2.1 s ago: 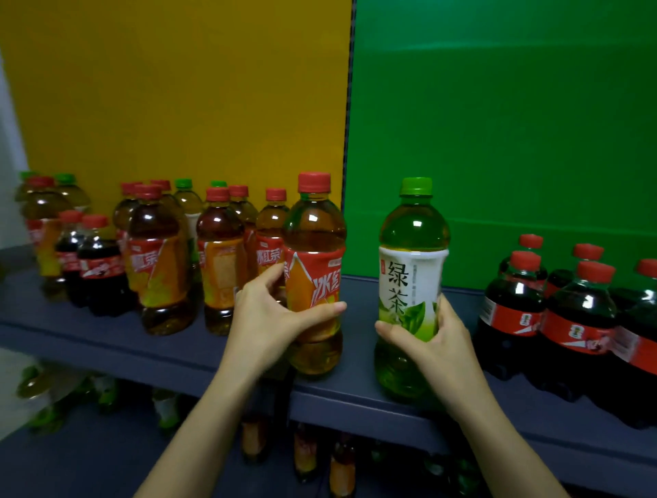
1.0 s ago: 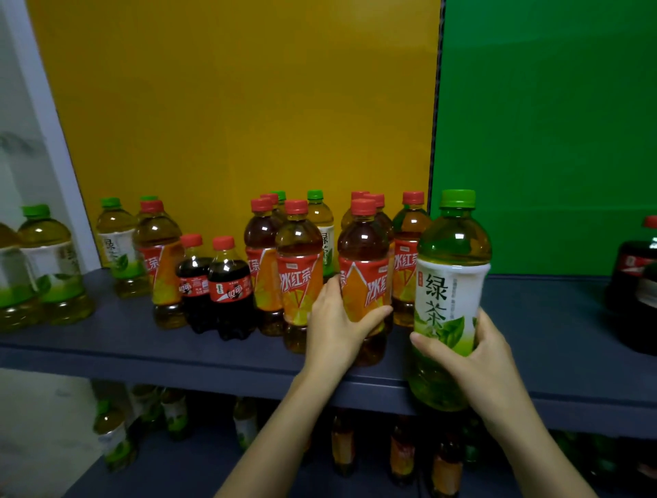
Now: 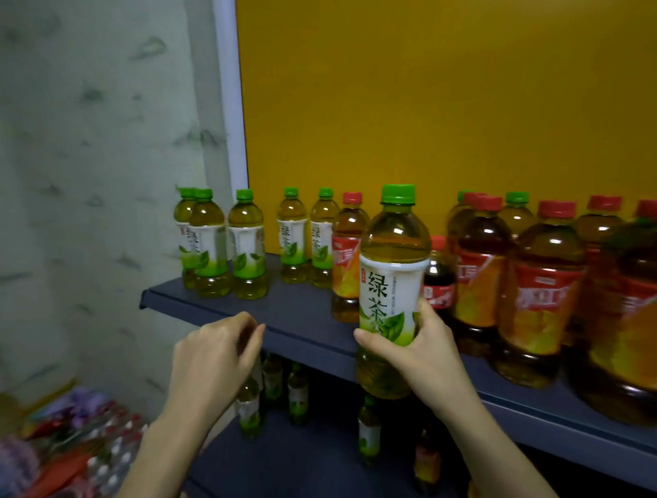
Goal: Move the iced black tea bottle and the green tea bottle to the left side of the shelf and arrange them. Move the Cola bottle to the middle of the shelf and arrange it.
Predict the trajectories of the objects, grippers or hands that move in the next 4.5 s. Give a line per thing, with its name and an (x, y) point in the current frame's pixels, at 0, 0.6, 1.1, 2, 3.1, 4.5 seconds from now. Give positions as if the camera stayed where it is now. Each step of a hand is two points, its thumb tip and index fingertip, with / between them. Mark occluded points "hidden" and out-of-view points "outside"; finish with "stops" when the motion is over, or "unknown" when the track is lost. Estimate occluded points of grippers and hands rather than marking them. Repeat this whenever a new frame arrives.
green tea bottle: (392, 290) (281, 252) stops
small cola bottle: (439, 279) (439, 279) (439, 279) (393, 273) outside outside
small cola bottle: (435, 293) (435, 293) (435, 293) (431, 292) outside outside
left hand: (264, 330)/(252, 346) (216, 287)/(212, 298) (294, 307)/(295, 306) (404, 302)/(379, 265) outside outside
right hand: (353, 338)/(377, 294) (256, 275)/(290, 260) (308, 298)/(320, 270) (400, 305)/(454, 284) outside outside

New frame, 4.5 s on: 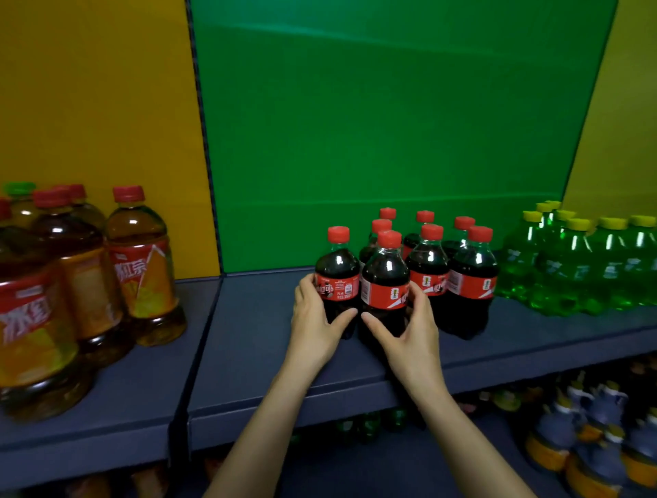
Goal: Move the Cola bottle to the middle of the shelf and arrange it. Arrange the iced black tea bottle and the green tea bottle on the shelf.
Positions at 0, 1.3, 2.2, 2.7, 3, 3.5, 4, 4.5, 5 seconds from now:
green tea bottle: (20, 202) (20, 202) (20, 202) (20, 202) (20, 202) (58, 251) (63, 252) (40, 260) (5, 275)
left hand: (354, 308)/(322, 274) outside outside outside outside outside outside outside outside
right hand: (361, 314)/(397, 278) outside outside outside outside/(47, 260) (11, 288)/(73, 266) (15, 292)/(69, 278) outside/(37, 285) outside/(27, 298)

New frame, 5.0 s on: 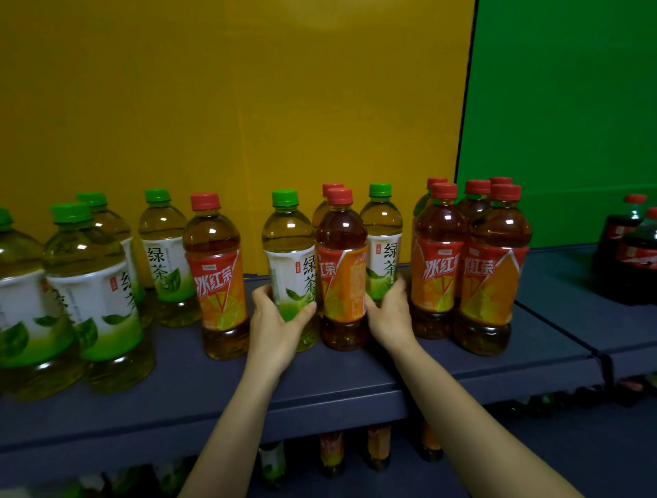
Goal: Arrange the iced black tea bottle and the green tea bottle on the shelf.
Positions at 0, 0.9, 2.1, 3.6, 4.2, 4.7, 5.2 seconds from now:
green tea bottle: outside outside outside outside outside outside (23, 274)
green tea bottle: outside outside outside outside outside (8, 276) (16, 272)
green tea bottle: (291, 269) (276, 289) outside (35, 301) stops
green tea bottle: (381, 252) (388, 279) (113, 313) (150, 293) stops
left hand: (315, 301)/(275, 280) (306, 332)/(268, 300) (12, 382)/outside outside outside outside outside
right hand: (358, 290)/(391, 270) (361, 321)/(401, 305) (81, 380)/(148, 328) outside outside outside/(36, 290) (3, 325)/(52, 284)

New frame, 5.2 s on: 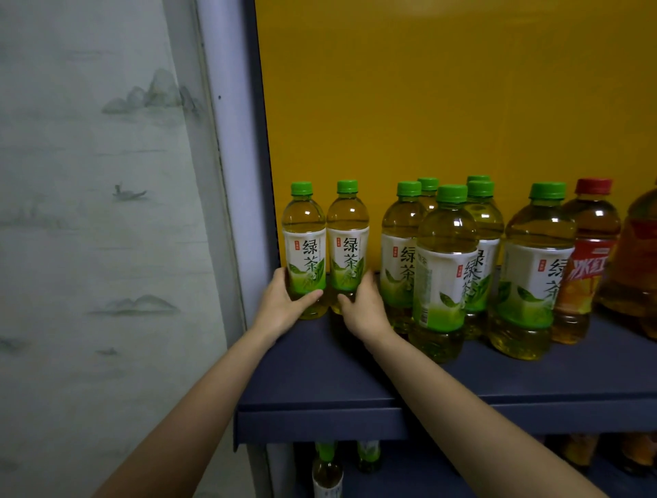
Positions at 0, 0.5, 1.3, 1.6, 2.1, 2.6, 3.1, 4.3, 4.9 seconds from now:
green tea bottle: (304, 251) (299, 208) stops
green tea bottle: (347, 247) (347, 210) stops
green tea bottle: (400, 257) (400, 257) (330, 277) (308, 273) stops
green tea bottle: (428, 197) (428, 197) (428, 197) (428, 197) (428, 197) (428, 197) (428, 197) (409, 243) (414, 243)
green tea bottle: (475, 182) (475, 182) (475, 182) (475, 182) (475, 182) (475, 182) (475, 182) (446, 242) (448, 241)
green tea bottle: (446, 273) (446, 273) (428, 276) (381, 272) (358, 267) stops
left hand: (322, 293)/(298, 268) (398, 291)/(371, 244) (351, 323)/(332, 287) (321, 320)/(308, 286) (319, 315)/(309, 284) (327, 305)/(319, 292) (439, 290)/(420, 257) (419, 274)/(390, 258) (430, 283)/(388, 259)
right hand: (338, 293)/(363, 260) (436, 323)/(467, 289) (404, 327)/(436, 285) (356, 316)/(387, 288) (333, 311)/(370, 286) (420, 296)/(433, 267) (461, 297)/(474, 260) (436, 278)/(457, 257) (452, 284)/(460, 251)

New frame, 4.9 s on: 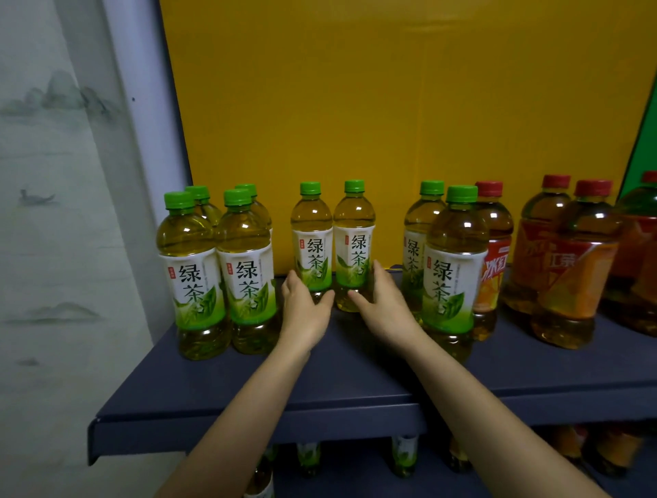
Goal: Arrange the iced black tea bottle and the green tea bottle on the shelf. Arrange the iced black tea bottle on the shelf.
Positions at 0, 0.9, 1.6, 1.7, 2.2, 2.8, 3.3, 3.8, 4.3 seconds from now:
green tea bottle: (421, 252) (403, 252) (325, 273) (318, 272) (310, 268) stops
green tea bottle: (312, 246) (315, 207) stops
green tea bottle: (353, 244) (354, 224) stops
green tea bottle: (454, 273) (440, 274) (386, 270) (374, 269) (359, 263) stops
iced black tea bottle: (492, 259) (492, 259) (492, 259) (492, 259) (492, 259) (492, 259) (468, 260) (445, 259) (429, 245)
iced black tea bottle: (577, 264) (577, 264) (577, 264) (577, 264) (577, 264) (577, 264) (582, 262) (541, 259) (495, 241)
left hand: (328, 286)/(293, 262) (424, 302)/(413, 266) (363, 327)/(315, 288) (353, 325)/(307, 288) (338, 312)/(295, 285) (392, 330)/(380, 300) (504, 302)/(454, 269) (487, 302)/(432, 272) (453, 281)/(418, 256)
right hand: (347, 287)/(359, 253) (423, 324)/(469, 288) (382, 323)/(399, 277) (370, 319)/(385, 273) (352, 308)/(362, 268) (465, 298)/(464, 276) (544, 296)/(596, 258) (510, 295)/(528, 251) (468, 271)/(489, 236)

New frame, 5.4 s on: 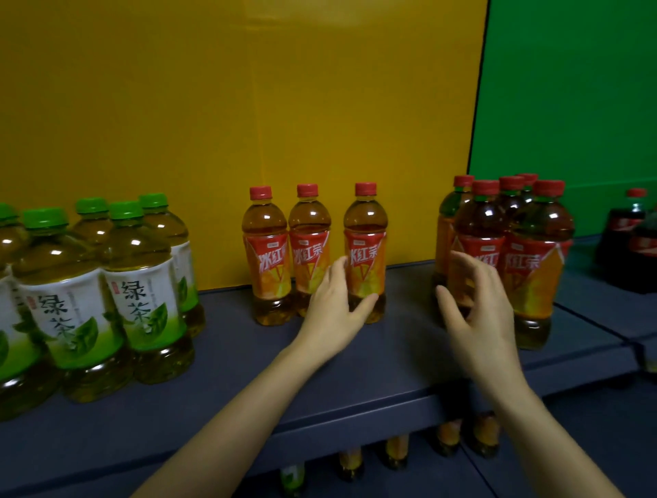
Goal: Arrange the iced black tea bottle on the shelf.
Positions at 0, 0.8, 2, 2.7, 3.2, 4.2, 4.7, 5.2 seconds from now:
iced black tea bottle: (535, 265) (550, 268) (317, 270) stops
iced black tea bottle: (365, 252) (359, 261) (265, 277) (271, 277) stops
iced black tea bottle: (478, 249) (478, 249) (478, 249) (478, 249) (472, 257) (374, 245) (363, 244) (390, 222)
iced black tea bottle: (510, 202) (510, 202) (510, 202) (510, 202) (513, 245) (431, 237) (408, 239) (431, 236)
left hand: (378, 291)/(350, 249) (390, 288)/(351, 262) (297, 322)/(254, 282) (433, 299)/(417, 278) (500, 286)/(455, 259) (395, 260)/(357, 250) (383, 263)/(344, 251) (429, 247)/(417, 226)
right hand: (436, 283)/(450, 246) (517, 299)/(543, 273) (308, 313)/(315, 272) (498, 258)/(498, 244) (484, 276)/(505, 242) (411, 261)/(432, 232) (389, 262)/(410, 231) (495, 247)/(503, 221)

